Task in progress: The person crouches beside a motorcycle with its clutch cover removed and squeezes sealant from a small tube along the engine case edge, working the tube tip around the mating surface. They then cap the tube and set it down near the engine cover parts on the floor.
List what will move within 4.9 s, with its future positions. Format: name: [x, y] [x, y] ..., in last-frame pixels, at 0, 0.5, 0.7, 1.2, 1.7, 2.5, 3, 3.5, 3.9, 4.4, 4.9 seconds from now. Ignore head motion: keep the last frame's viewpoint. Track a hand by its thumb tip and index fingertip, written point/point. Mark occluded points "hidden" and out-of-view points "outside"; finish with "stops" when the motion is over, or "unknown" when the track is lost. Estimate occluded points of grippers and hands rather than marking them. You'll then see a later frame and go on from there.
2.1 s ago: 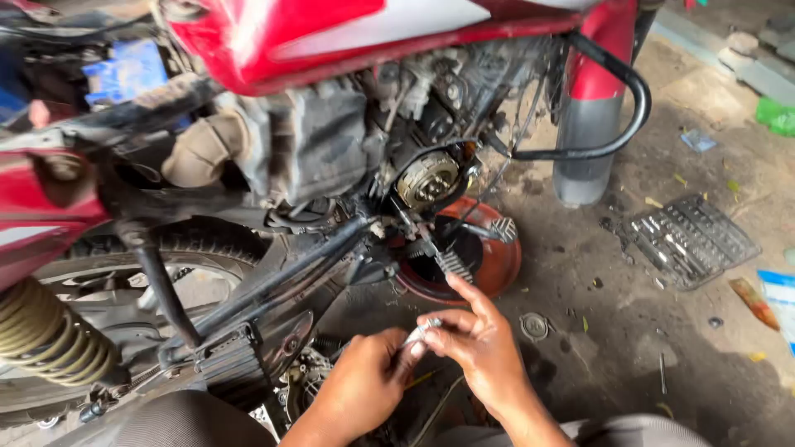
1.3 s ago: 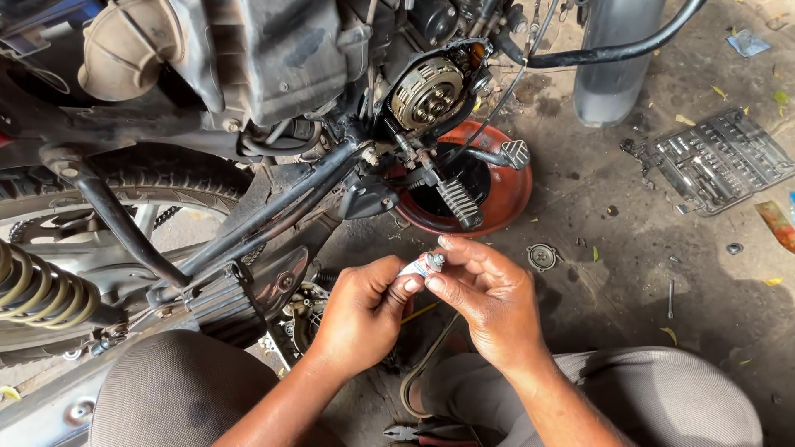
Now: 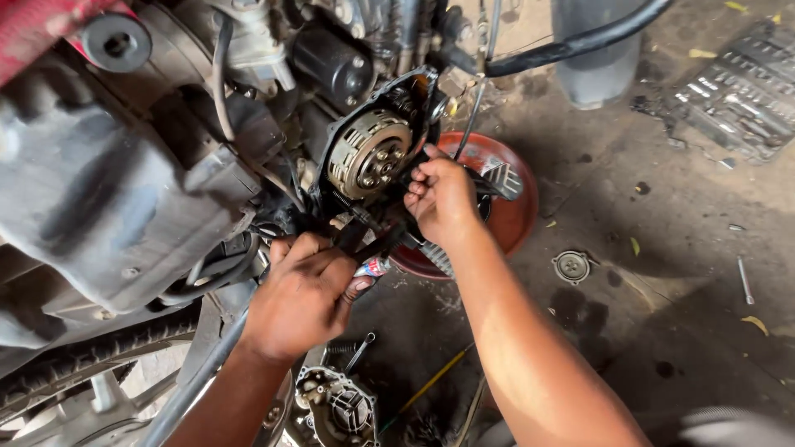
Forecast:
right hand: [423, 166]/[425, 146] [422, 162]/[422, 143] [421, 160]/[420, 143] [420, 159]/[420, 148] [419, 168]/[415, 144] [421, 166]/[420, 139] [421, 165]/[426, 132] [419, 165]/[426, 129] [420, 162]/[427, 124] [419, 164]/[427, 128] [421, 152]/[427, 115]

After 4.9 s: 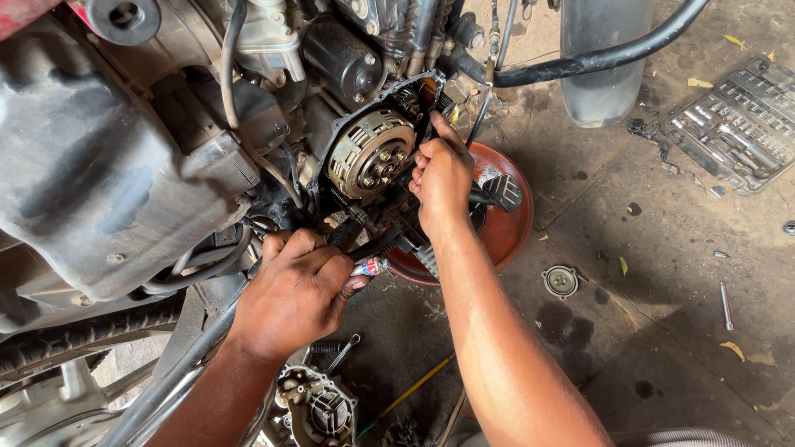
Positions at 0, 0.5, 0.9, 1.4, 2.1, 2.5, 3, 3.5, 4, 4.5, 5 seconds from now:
right hand: [427, 150]/[435, 114] [427, 148]/[435, 111] [425, 156]/[433, 120] [422, 162]/[430, 130] [425, 145]/[434, 109] [426, 143]/[435, 100] [427, 131]/[444, 87] [426, 144]/[437, 103] [427, 148]/[437, 106] [429, 155]/[433, 114] [428, 156]/[431, 116]

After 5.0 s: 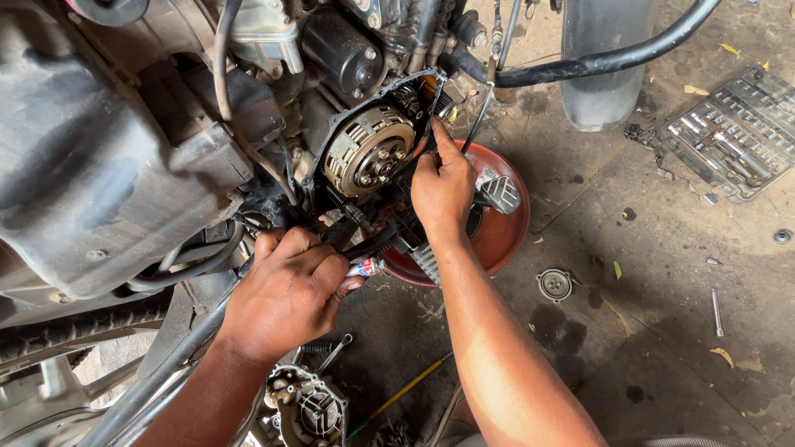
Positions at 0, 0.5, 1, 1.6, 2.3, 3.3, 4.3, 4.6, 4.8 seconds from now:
dark oily rag: [394, 433] [394, 433] [394, 433] [394, 433] [394, 433] [380, 385] [416, 163] [416, 159] [417, 156]
left hand: [355, 289]/[344, 275] [354, 288]/[343, 274] [352, 285]/[342, 271] [351, 286]/[342, 271] [346, 281]/[337, 271] [351, 283]/[340, 274] [368, 279]/[348, 268] stops
right hand: [433, 157]/[436, 117] [432, 157]/[439, 116] [428, 161]/[433, 129] [424, 160]/[432, 130] [428, 156]/[428, 138] [382, 386]/[386, 354] [404, 164]/[441, 144] [407, 155]/[452, 140] [410, 154]/[456, 140]

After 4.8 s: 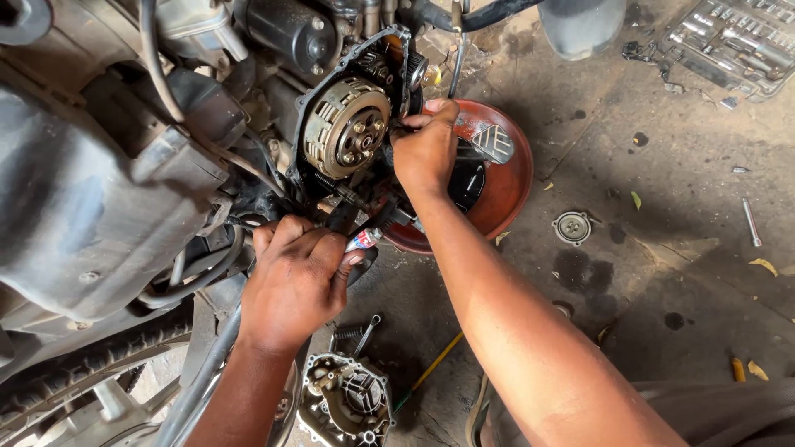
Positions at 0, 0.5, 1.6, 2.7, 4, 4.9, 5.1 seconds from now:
dark oily rag: [397, 129] [393, 153] [427, 395] stops
right hand: [390, 128]/[434, 106] [392, 157]/[426, 119] [396, 265]/[391, 222] [406, 144]/[406, 115] [401, 155]/[399, 120] [395, 156]/[389, 130] [392, 155]/[389, 129]

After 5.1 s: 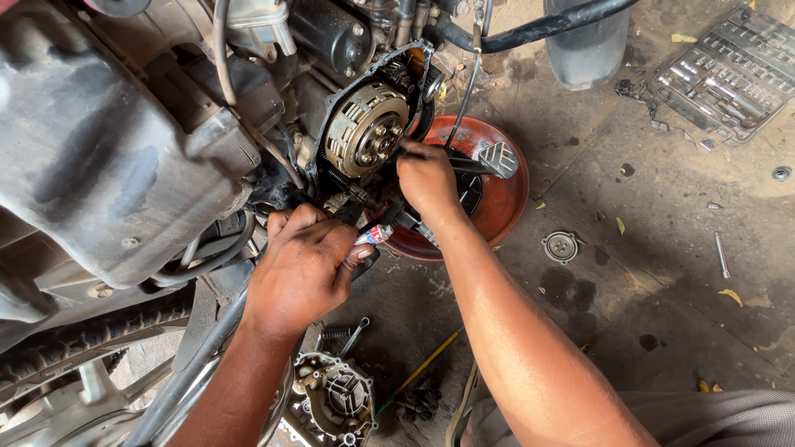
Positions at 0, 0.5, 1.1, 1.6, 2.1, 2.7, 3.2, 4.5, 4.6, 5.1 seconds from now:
right hand: [403, 162]/[401, 136] [404, 161]/[424, 112] [405, 159]/[414, 119] [403, 167]/[403, 128] [398, 166]/[390, 147] [398, 171]/[393, 150] [396, 169]/[389, 154] [395, 167]/[400, 141] [397, 167]/[398, 145] [416, 146]/[427, 115]

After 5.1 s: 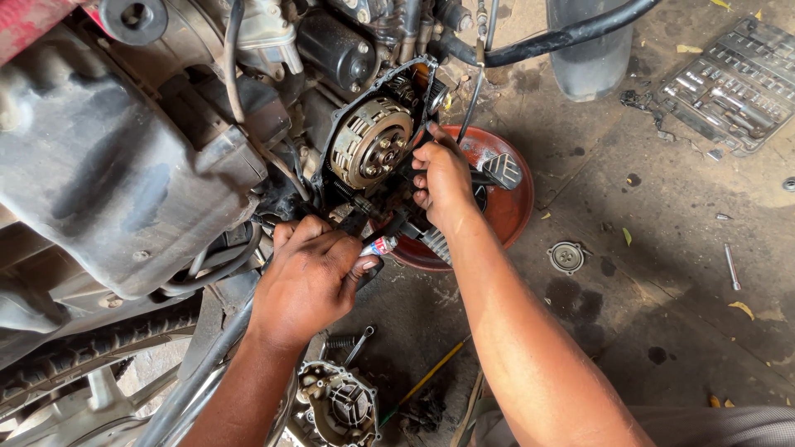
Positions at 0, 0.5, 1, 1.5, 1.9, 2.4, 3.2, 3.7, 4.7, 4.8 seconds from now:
left hand: [375, 266]/[356, 261] [377, 265]/[356, 259] [373, 266]/[357, 260] [375, 267]/[357, 262] [371, 267]/[357, 262] [352, 270]/[347, 269] [359, 266]/[347, 264] [366, 265]/[354, 263] [363, 268]/[354, 264] [360, 268]/[356, 263]
right hand: [420, 156]/[431, 125] [419, 152]/[424, 121] [434, 149]/[433, 121] [427, 152]/[429, 117] [424, 148]/[422, 118] [441, 228]/[430, 208] [411, 159]/[425, 129] [408, 164]/[428, 122] stops

